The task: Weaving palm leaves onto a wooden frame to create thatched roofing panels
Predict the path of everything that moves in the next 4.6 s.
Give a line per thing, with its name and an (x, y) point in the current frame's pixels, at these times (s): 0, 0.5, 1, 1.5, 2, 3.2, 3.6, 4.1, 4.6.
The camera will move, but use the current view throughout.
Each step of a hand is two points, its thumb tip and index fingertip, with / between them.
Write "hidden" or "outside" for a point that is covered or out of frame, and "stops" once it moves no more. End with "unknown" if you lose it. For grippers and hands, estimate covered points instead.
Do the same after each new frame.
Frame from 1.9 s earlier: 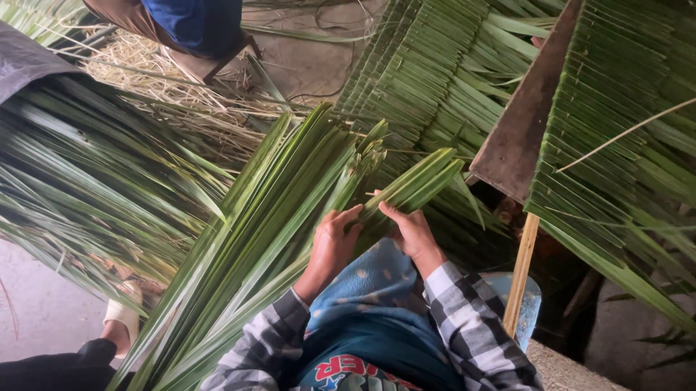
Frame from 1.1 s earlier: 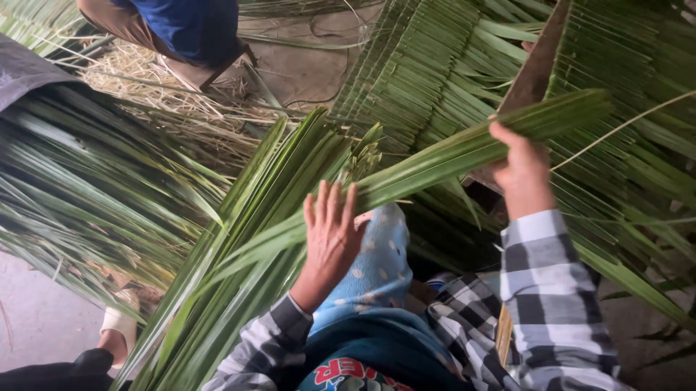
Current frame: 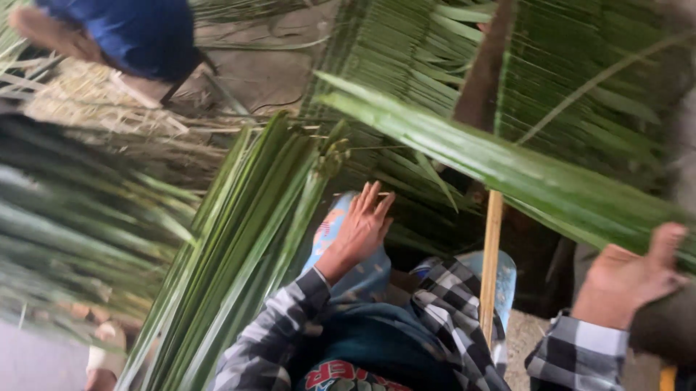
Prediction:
bunch of green palm leaves: (522, 179) (475, 202) (473, 197) (475, 197) (470, 194) (473, 196) (469, 199) stops
left hand: (391, 221)/(392, 194) (455, 221)/(461, 185) (459, 206)/(471, 180) (465, 210)/(479, 187) (464, 208)/(480, 189) (461, 193)/(477, 192) (458, 191)/(460, 181) (454, 187)/(448, 186) (482, 196)/(447, 196)
right hand: (685, 231)/(669, 257) (531, 210)/(532, 220) (495, 192)/(496, 199) (501, 192)/(502, 200) (482, 198)/(483, 205) (487, 192)/(489, 197) (492, 196)/(494, 204) (491, 193)/(491, 204) (483, 196)/(484, 205)

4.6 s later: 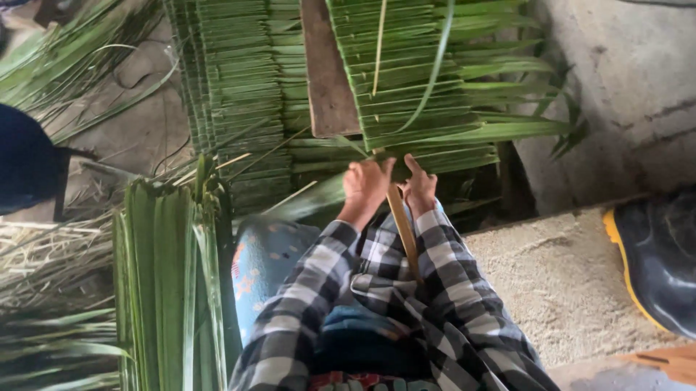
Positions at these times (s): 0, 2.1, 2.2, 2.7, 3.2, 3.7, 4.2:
bunch of green palm leaves: (397, 166) (420, 161) (421, 158) (421, 157) (419, 155) (414, 155) (425, 154)
left hand: (396, 160)/(368, 174) (390, 164)/(389, 167) (385, 165)/(387, 164) (377, 166)/(379, 162) (383, 147)/(377, 150) (381, 147)/(374, 148) (378, 142)/(361, 142)
right hand: (406, 155)/(414, 161) (432, 172)/(446, 159) (447, 150)/(456, 161) (442, 142)/(454, 154) (440, 142)/(451, 152) (420, 152)/(428, 149) (390, 159)/(397, 147)

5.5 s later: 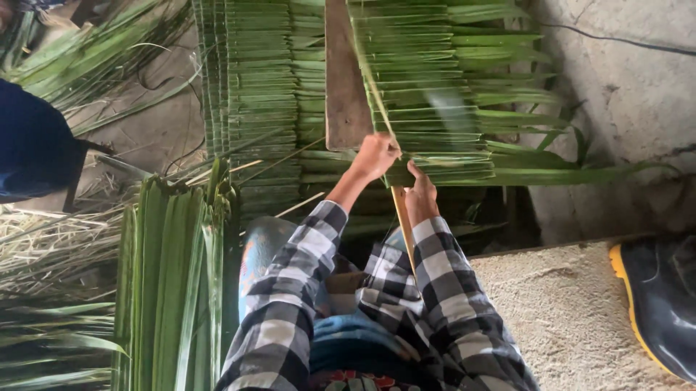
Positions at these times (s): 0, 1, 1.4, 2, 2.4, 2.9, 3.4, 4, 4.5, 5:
palm thatch panel on a wooden stick: (430, 92) (430, 94) (438, 91) (429, 89) (429, 91) (429, 94) (427, 94) (422, 91) (426, 68) (439, 74)
thin pale stitching strip: (372, 81) (427, 121) (440, 77) (430, 125) (430, 125) (435, 107) (436, 115) (421, 122) (432, 179) (420, 127)
left hand: (397, 153)/(399, 151) (399, 157)/(395, 157) (387, 149)/(387, 150) (386, 203)/(387, 187) (394, 183)/(393, 181) (394, 182)/(397, 176) (400, 180)/(401, 182) (381, 174)/(383, 173) (410, 148)/(412, 149) unknown
right hand: (402, 175)/(405, 159) (411, 177)/(410, 158) (416, 175)/(418, 157) (416, 155)/(419, 158) (404, 146)/(417, 169) (402, 139)/(416, 163) (400, 145)/(412, 163) (400, 167)/(407, 162) (410, 183)/(414, 165) (415, 176)/(421, 171)

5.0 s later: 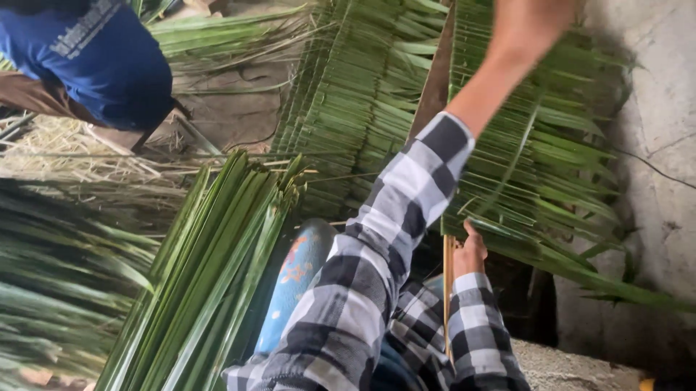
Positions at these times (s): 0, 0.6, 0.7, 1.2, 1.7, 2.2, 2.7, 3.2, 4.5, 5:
palm thatch panel on a wooden stick: (517, 141) (512, 147) (512, 149) (510, 147) (502, 142) (508, 149) (502, 148) (499, 149) (510, 155) (539, 147)
thin pale stitching strip: (492, 183) (487, 141) (491, 134) (488, 139) (492, 133) (499, 143) (493, 142) (490, 148) (507, 117) (507, 117)
right hand: (460, 225)/(466, 222) (460, 215)/(464, 215) (461, 215)/(462, 219) (461, 208)/(462, 216) (455, 228)/(460, 216) (465, 216)/(474, 202) (464, 199)/(452, 208) (463, 206)/(444, 209) (494, 218)/(466, 223) (493, 231)/(477, 249)

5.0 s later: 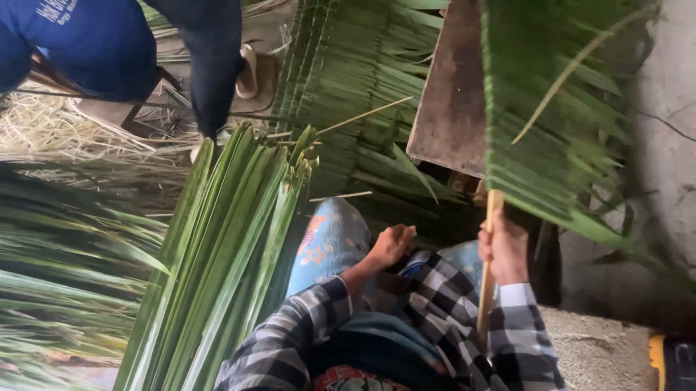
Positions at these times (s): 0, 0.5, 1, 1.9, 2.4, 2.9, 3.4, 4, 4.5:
palm thatch panel on a wooden stick: (555, 114) (543, 99) (490, 107) stops
left hand: (412, 228)/(412, 238) (417, 238)/(414, 239) (412, 217)/(406, 210) (384, 196)/(383, 188) (378, 194)/(380, 187) (376, 204)/(376, 196) (240, 245)/(235, 242) (240, 245)/(231, 247) (227, 248)/(223, 241)
right hand: (501, 206)/(484, 225) (486, 185)/(474, 202) (455, 177)/(460, 161) (397, 230)/(395, 226) (408, 214)/(393, 207) (416, 204)/(398, 206) (397, 206)/(408, 202) (395, 208)/(402, 205) (396, 211)/(403, 212)

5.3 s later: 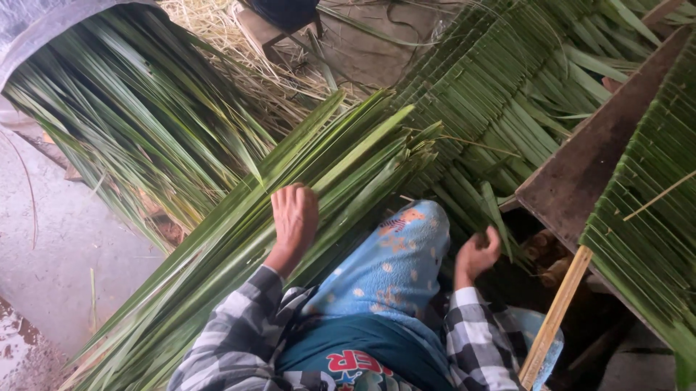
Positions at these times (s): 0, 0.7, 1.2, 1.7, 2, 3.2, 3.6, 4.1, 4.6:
bunch of green palm leaves: (321, 185) (350, 219) (339, 217) (349, 218) (349, 222) (355, 215) (358, 219) (352, 219) (348, 221)
left hand: (312, 195)/(310, 197) (312, 196)/(310, 190) (324, 203)/(319, 201) (334, 207)/(325, 200) (308, 189)/(304, 182) (344, 225)/(339, 220) (353, 234)/(345, 212) (328, 196)/(315, 173) (296, 186)/(293, 187)
right hand: (475, 234)/(488, 227) (368, 208)/(374, 218) (354, 212)/(358, 230) (380, 204)/(382, 208) (379, 209)/(380, 210) (382, 204)/(381, 202) (378, 207)/(382, 193) (383, 213)/(388, 207) (388, 207)/(384, 195)

